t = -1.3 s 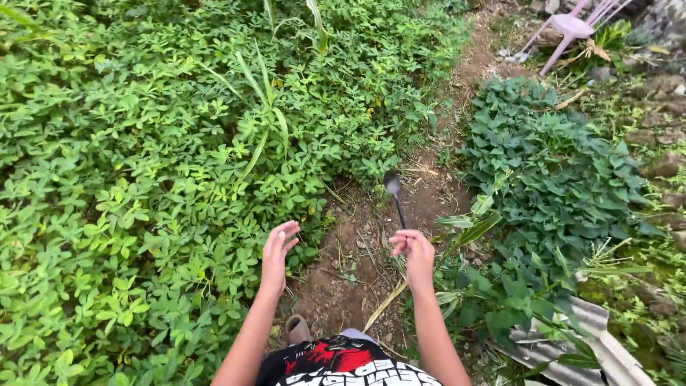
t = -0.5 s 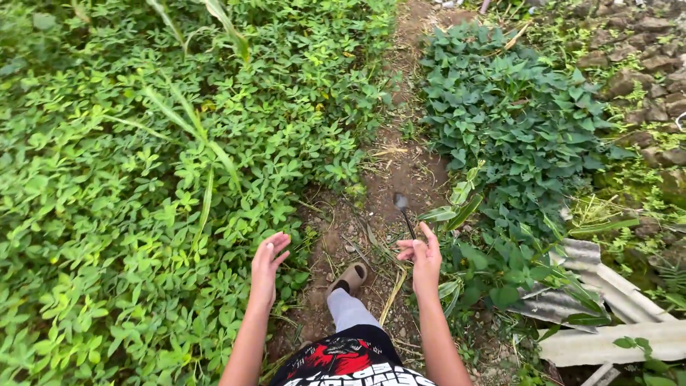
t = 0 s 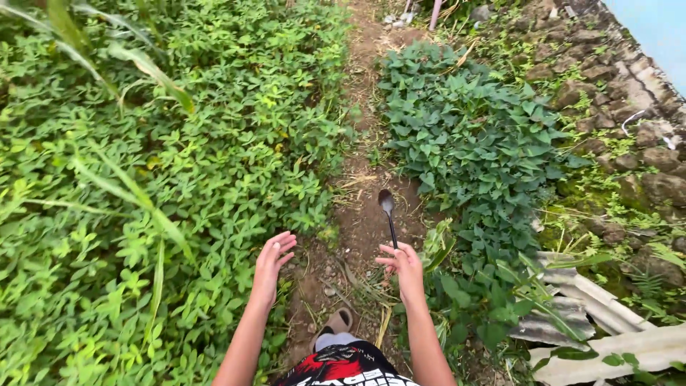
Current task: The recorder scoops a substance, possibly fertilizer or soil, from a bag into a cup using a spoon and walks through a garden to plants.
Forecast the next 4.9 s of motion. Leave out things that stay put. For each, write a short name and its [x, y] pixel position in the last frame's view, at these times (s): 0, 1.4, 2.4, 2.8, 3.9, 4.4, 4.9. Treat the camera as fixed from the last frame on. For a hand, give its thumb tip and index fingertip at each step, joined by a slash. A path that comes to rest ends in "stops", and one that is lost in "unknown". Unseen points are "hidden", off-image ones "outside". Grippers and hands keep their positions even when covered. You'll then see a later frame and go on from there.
black plastic spoon: [389, 217] [412, 122] [453, 55] [470, 36] outside outside outside
left hand: [276, 243]/[288, 233] [328, 124]/[336, 120] [366, 53]/[372, 56] [392, 28]/[397, 31] outside outside outside
right hand: [398, 249]/[390, 243] [416, 143]/[409, 144] [453, 73]/[448, 73] [471, 52]/[467, 54] outside outside outside

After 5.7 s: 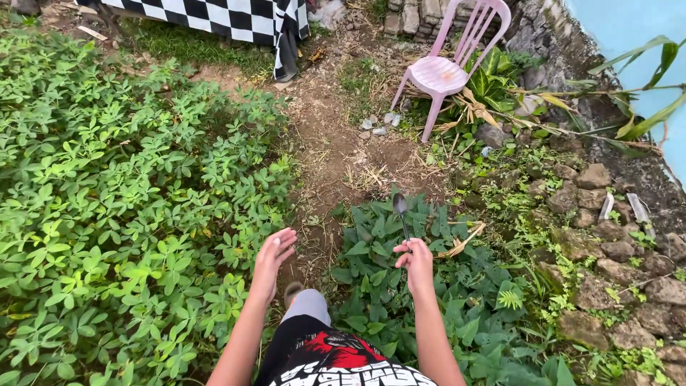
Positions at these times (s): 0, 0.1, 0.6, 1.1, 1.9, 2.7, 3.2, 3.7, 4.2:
black plastic spoon: [403, 218] [402, 209] [378, 136] [362, 91] [379, 67] [434, 26] [403, 3] outside outside
left hand: [276, 239]/[289, 230] [277, 227]/[290, 219] [270, 149]/[281, 146] [268, 96]/[279, 95] [288, 62]/[297, 65] [344, 13]/[351, 17] outside outside outside
right hand: [410, 242]/[404, 242] [410, 231]/[403, 233] [385, 155]/[381, 156] [369, 109]/[364, 110] [385, 81]/[380, 82] [427, 40]/[424, 41] [405, 12]/[402, 15] outside outside

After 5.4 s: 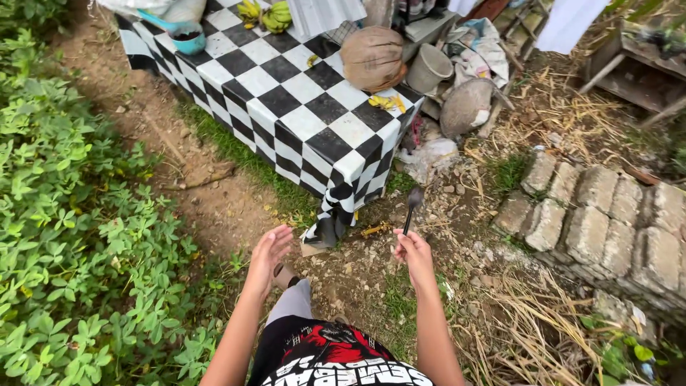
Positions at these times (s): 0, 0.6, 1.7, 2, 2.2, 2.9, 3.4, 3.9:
black plastic spoon: [411, 211] [310, 113] [196, 10] [193, 19] [179, 16] [114, 13] [121, 2] outside
left hand: [272, 234]/[286, 226] [190, 151]/[203, 145] [98, 57]/[94, 53] [91, 70]/[92, 69] [68, 65]/[63, 66] outside [19, 29]/[14, 23] outside
right hand: [401, 236]/[394, 231] [303, 138]/[304, 130] [200, 29]/[198, 24] [197, 34]/[199, 27] [184, 31]/[186, 26] [128, 26]/[123, 24] [131, 11]/[130, 13] outside

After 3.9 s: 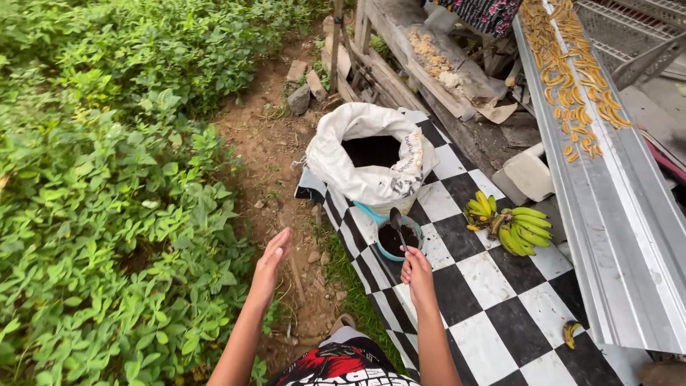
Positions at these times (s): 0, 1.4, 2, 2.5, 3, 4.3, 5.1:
black plastic spoon: [400, 232] [462, 223] [447, 239] [457, 234] [462, 237] [400, 232] [406, 244]
left hand: [278, 247]/[286, 230] [358, 157]/[371, 153] [353, 163]/[368, 160] [358, 153]/[372, 153] [381, 166]/[394, 166] [353, 198]/[363, 200] [366, 197]/[376, 204]
right hand: [407, 252]/[402, 248] [462, 242]/[459, 239] [445, 257]/[442, 253] [453, 252]/[449, 248] [463, 251]/[458, 249] [402, 235]/[405, 235] [411, 252]/[411, 256]

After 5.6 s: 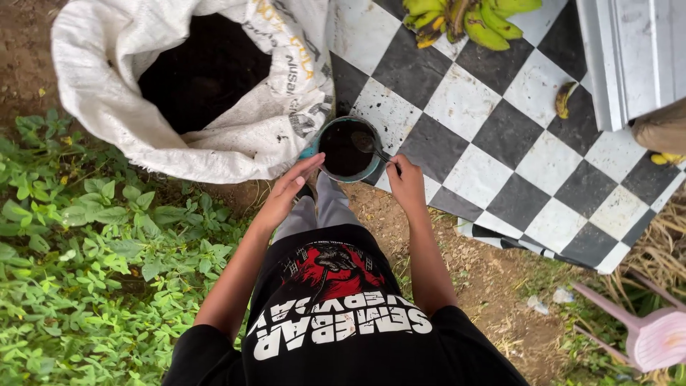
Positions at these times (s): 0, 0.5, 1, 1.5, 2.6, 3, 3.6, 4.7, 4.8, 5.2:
black plastic spoon: [376, 151] [353, 126] [299, 101] [220, 103] outside outside outside outside outside outside
left hand: [302, 178]/[318, 157] [278, 202]/[288, 166] [201, 236]/[202, 200] [131, 260]/[132, 223] outside outside outside outside outside outside
right hand: [389, 163]/[391, 163] [375, 138]/[373, 139] [332, 113]/[324, 103] [261, 112]/[253, 114] outside outside outside outside outside outside

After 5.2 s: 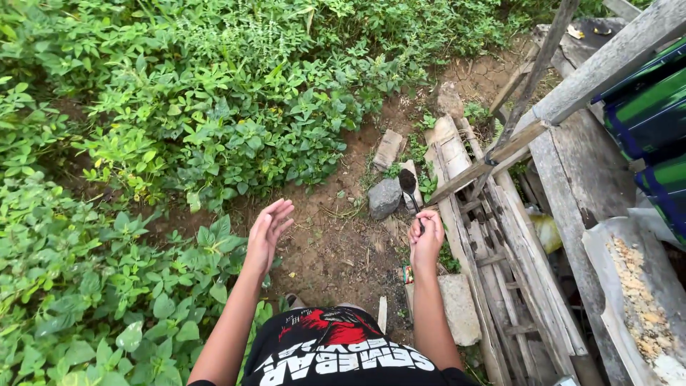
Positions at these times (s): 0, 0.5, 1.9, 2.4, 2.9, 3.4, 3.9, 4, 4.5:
black plastic spoon: [413, 197] [415, 161] [334, 51] [244, 20] [153, 37] [101, 20] outside outside [11, 8]
left hand: [268, 214]/[282, 200] [280, 166]/[276, 149] [246, 99]/[243, 88] [164, 79]/[157, 72] [105, 138]/[99, 134] [41, 110]/[25, 117] outside outside outside
right hand: [425, 216]/[421, 217] [426, 178]/[422, 178] [348, 61]/[346, 61] [262, 29]/[260, 30] [174, 38]/[173, 39] [124, 21]/[123, 22] outside outside [35, 3]/[29, 6]

